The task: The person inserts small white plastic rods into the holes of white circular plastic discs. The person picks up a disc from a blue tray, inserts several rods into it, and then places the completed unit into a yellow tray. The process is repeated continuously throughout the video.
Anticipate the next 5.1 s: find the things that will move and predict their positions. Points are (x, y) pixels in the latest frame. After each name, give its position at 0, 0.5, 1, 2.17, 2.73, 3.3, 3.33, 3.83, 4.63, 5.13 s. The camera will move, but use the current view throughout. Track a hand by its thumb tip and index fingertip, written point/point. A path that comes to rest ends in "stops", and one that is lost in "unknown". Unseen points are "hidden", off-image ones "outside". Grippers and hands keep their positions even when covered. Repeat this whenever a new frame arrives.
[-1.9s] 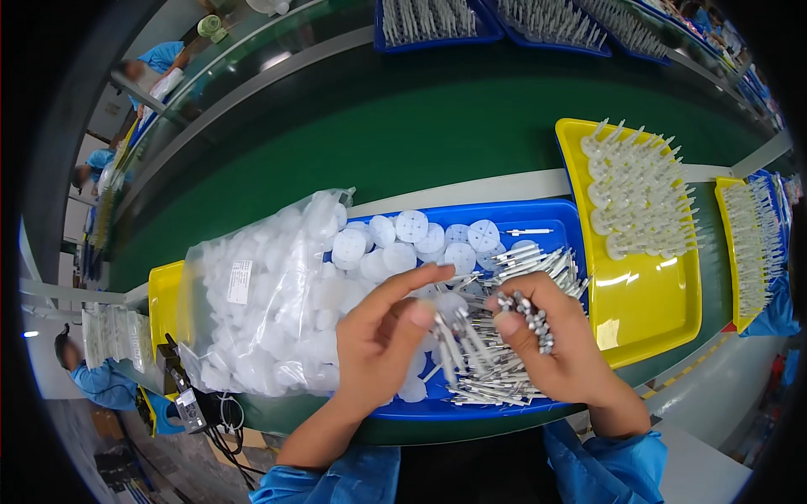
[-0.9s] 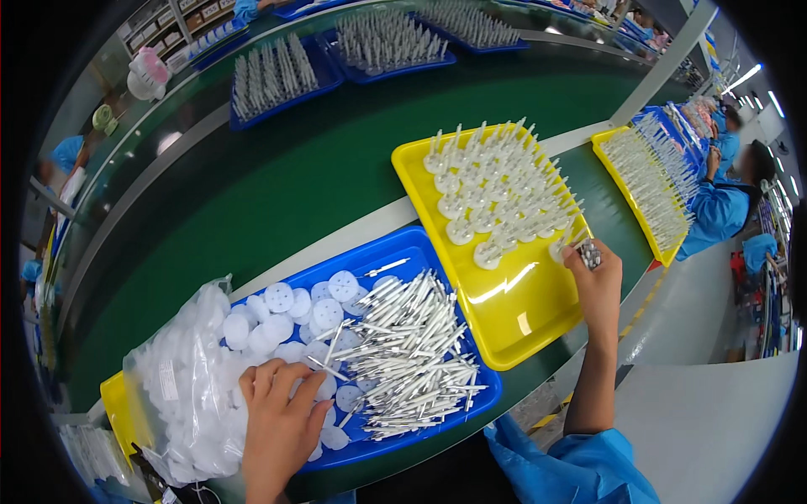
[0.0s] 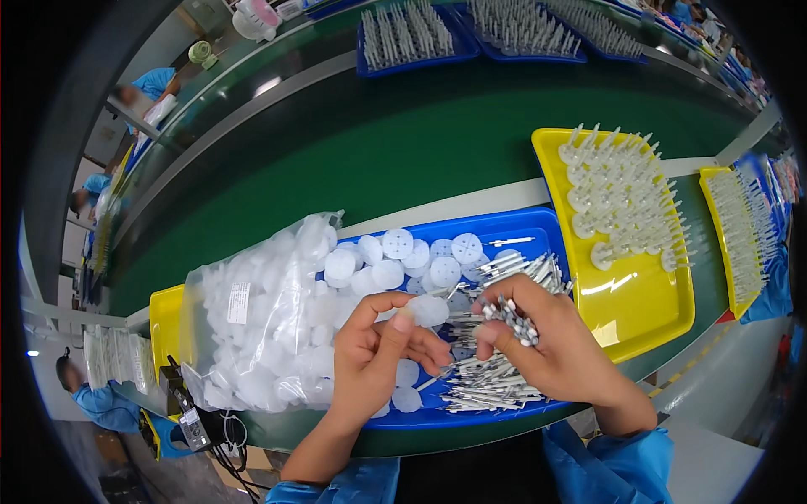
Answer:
white plastic disc: (427, 310) (438, 314) (431, 321) (440, 340) (440, 339) (424, 334) (425, 334) (407, 330) (420, 332) (438, 339)
bunch of small white rods: (512, 320) (501, 326) (488, 335) (487, 346) (524, 322) (474, 351) (473, 350) (491, 340) (500, 339) (490, 343)
left hand: (407, 320)/(419, 302) (422, 331)/(425, 309) (420, 338)/(423, 313) (432, 360)/(439, 338) (444, 362)/(433, 328) (435, 360)/(433, 339) (430, 359)/(427, 338) (390, 325)/(408, 310) (403, 343)/(412, 327) (435, 361)/(435, 340)
right hand: (487, 328)/(478, 312) (468, 332)/(470, 314) (464, 345)/(471, 323) (465, 349)/(466, 333) (488, 326)/(485, 306) (453, 352)/(452, 325) (449, 351)/(447, 326) (459, 341)/(458, 322) (469, 346)/(465, 332) (459, 355)/(464, 339)

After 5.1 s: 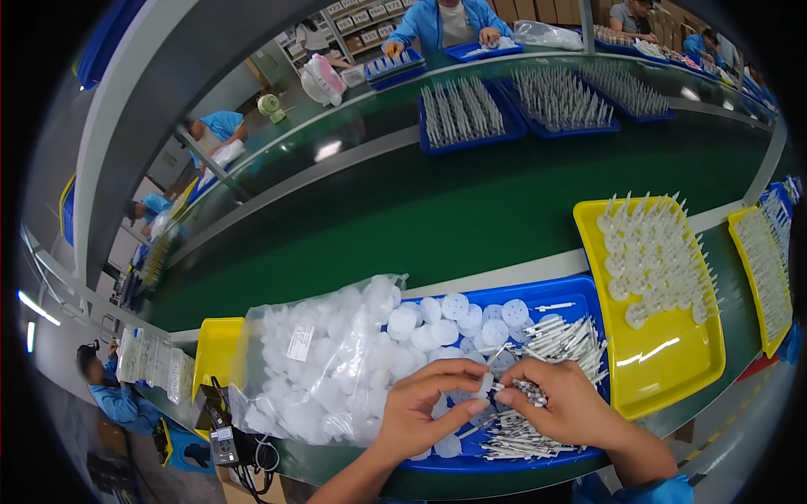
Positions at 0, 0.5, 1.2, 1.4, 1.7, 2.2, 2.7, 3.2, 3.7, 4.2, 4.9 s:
white plastic disc: (484, 387) (496, 394) (494, 383) (494, 379) (495, 387) (470, 371) (479, 384) (477, 382) (483, 396) (477, 388) (491, 394)
bunch of small white rods: (530, 392) (530, 402) (530, 395) (530, 395) (529, 398) (542, 379) (545, 387) (546, 388) (535, 402) (547, 389) (533, 403)
left hand: (479, 406)/(481, 387) (483, 412)/(491, 392) (489, 410)/(490, 376) (490, 408)/(495, 384) (494, 411)/(499, 372) (449, 375)/(470, 346) (459, 380)/(478, 364) (469, 396)/(475, 377) (475, 409)/(486, 393) (483, 410)/(482, 373) (493, 414)/(494, 380)
right hand: (501, 401)/(507, 387) (510, 406)/(514, 392) (507, 398)/(510, 381) (509, 396)/(511, 381) (509, 401)/(507, 384) (524, 385)/(506, 361) (518, 391)/(506, 375) (512, 394)/(518, 384) (508, 405)/(514, 390) (524, 391)/(517, 369) (516, 408)/(508, 385)

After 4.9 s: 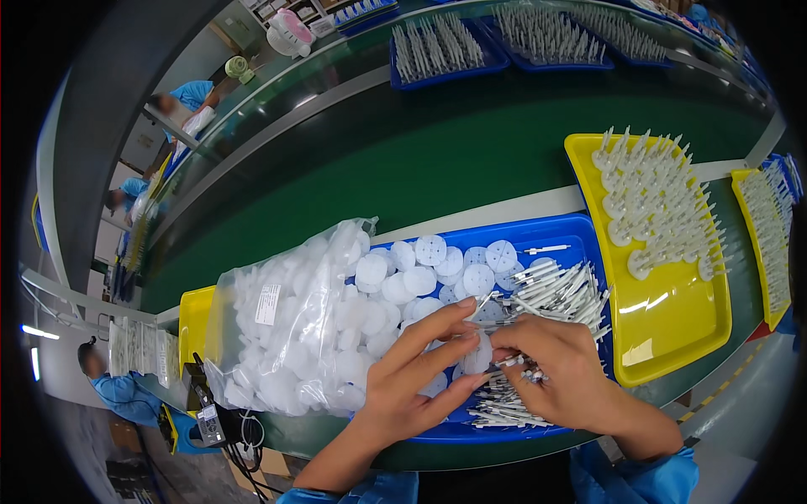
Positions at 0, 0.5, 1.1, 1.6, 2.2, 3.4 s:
white plastic disc: (477, 353) (466, 346) (467, 354) (471, 357) (469, 354) (693, 274)
bunch of small white rods: (526, 367) (541, 355) (527, 363) (517, 377) (529, 377) (725, 304)
left hand: (479, 379)/(478, 340) (445, 354)/(466, 317) (461, 379)/(466, 349) (464, 386)/(470, 360) (474, 385)/(473, 360) (406, 357)/(407, 331)
right hand: (506, 371)/(495, 345) (504, 355)/(503, 337) (495, 371)/(503, 354) (497, 376)/(498, 356) (505, 377)/(499, 353) (718, 292)/(718, 283)

